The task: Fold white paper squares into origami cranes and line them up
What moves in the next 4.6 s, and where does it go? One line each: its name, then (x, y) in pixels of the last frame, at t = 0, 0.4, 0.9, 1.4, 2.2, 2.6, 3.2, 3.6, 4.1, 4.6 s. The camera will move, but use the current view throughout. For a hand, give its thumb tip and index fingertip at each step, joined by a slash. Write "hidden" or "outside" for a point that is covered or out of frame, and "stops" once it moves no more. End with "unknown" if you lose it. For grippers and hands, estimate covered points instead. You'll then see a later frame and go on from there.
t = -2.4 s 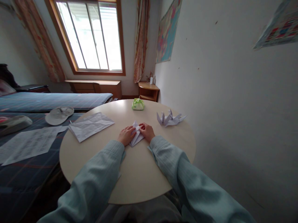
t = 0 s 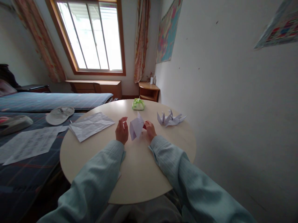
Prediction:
left hand: (125, 123)/(127, 118) (135, 127)/(139, 125) (140, 132)/(142, 125) (139, 130)/(141, 125) (139, 134)/(139, 128) (133, 130)/(135, 128) (129, 125)/(130, 124) (131, 124)/(130, 124) (136, 134)/(140, 129) (136, 134)/(137, 124)
right hand: (144, 123)/(143, 125) (141, 126)/(140, 126) (144, 121)/(142, 125) (143, 126)/(144, 124) (137, 130)/(137, 126) (134, 130)/(137, 127) (135, 131)/(137, 127) (140, 126)/(139, 129) (141, 129)/(139, 128) (141, 125)/(142, 126)

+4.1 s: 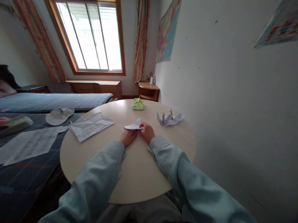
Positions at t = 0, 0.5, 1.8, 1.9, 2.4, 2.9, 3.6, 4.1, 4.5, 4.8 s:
left hand: (136, 134)/(140, 129) (136, 134)/(137, 124) (139, 134)/(137, 122) (138, 134)/(137, 123) (138, 136)/(137, 123) (138, 135)/(137, 123) (137, 133)/(136, 125) (136, 131)/(134, 131) stops
right hand: (141, 129)/(139, 128) (141, 125)/(142, 126) (138, 126)/(142, 126) (139, 125)/(142, 126) (138, 127)/(141, 127) (138, 129)/(140, 128) (137, 131)/(138, 125) (135, 133)/(134, 126) stops

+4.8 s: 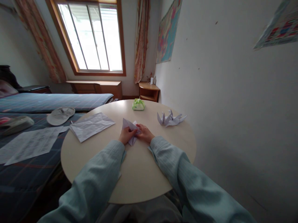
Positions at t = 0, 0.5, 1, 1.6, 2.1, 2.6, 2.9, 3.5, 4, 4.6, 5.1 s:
partly folded white origami paper: (131, 129) (132, 130) (133, 129) (133, 129) (136, 129) (137, 128) (136, 130) (136, 133) stops
left hand: (136, 130)/(136, 130) (134, 133)/(136, 131) (134, 133)/(136, 132) (135, 132)/(135, 132) (135, 133)/(136, 130) (132, 131)/(133, 124) (132, 132)/(129, 125) (132, 131)/(132, 131) (133, 131)/(131, 131) (137, 131)/(136, 133) (133, 133)/(135, 124)
right hand: (135, 136)/(134, 126) (133, 136)/(134, 127) (136, 133)/(135, 129) (138, 132)/(137, 132) (140, 129)/(139, 130) (142, 128)/(141, 128) (142, 126)/(141, 129) (138, 131)/(142, 128) (139, 131)/(142, 127) stops

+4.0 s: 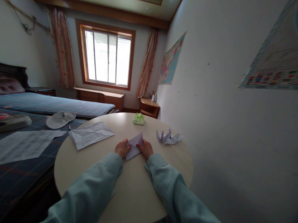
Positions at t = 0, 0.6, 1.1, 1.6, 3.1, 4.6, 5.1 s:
stack of creased white paper squares: (90, 135) (90, 135) (90, 135) (90, 135) (99, 135) stops
left hand: (130, 145)/(128, 145) (135, 145)/(134, 148) (130, 147)/(134, 138) (131, 146)/(134, 143) (110, 138)/(114, 137) (130, 146)/(133, 144) (132, 152)/(134, 145)
right hand: (137, 145)/(140, 142) (137, 145)/(140, 143) (138, 145)/(138, 142) (139, 145)/(139, 142) (139, 145)/(138, 142) (138, 146)/(134, 143) (139, 143)/(138, 144)

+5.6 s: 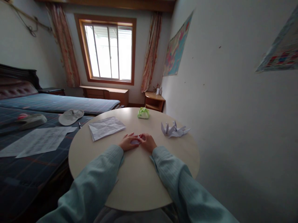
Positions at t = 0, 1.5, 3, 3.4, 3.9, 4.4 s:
left hand: (138, 146)/(140, 140) (131, 137)/(135, 138) (140, 143)/(140, 140) (138, 140)/(140, 140) stops

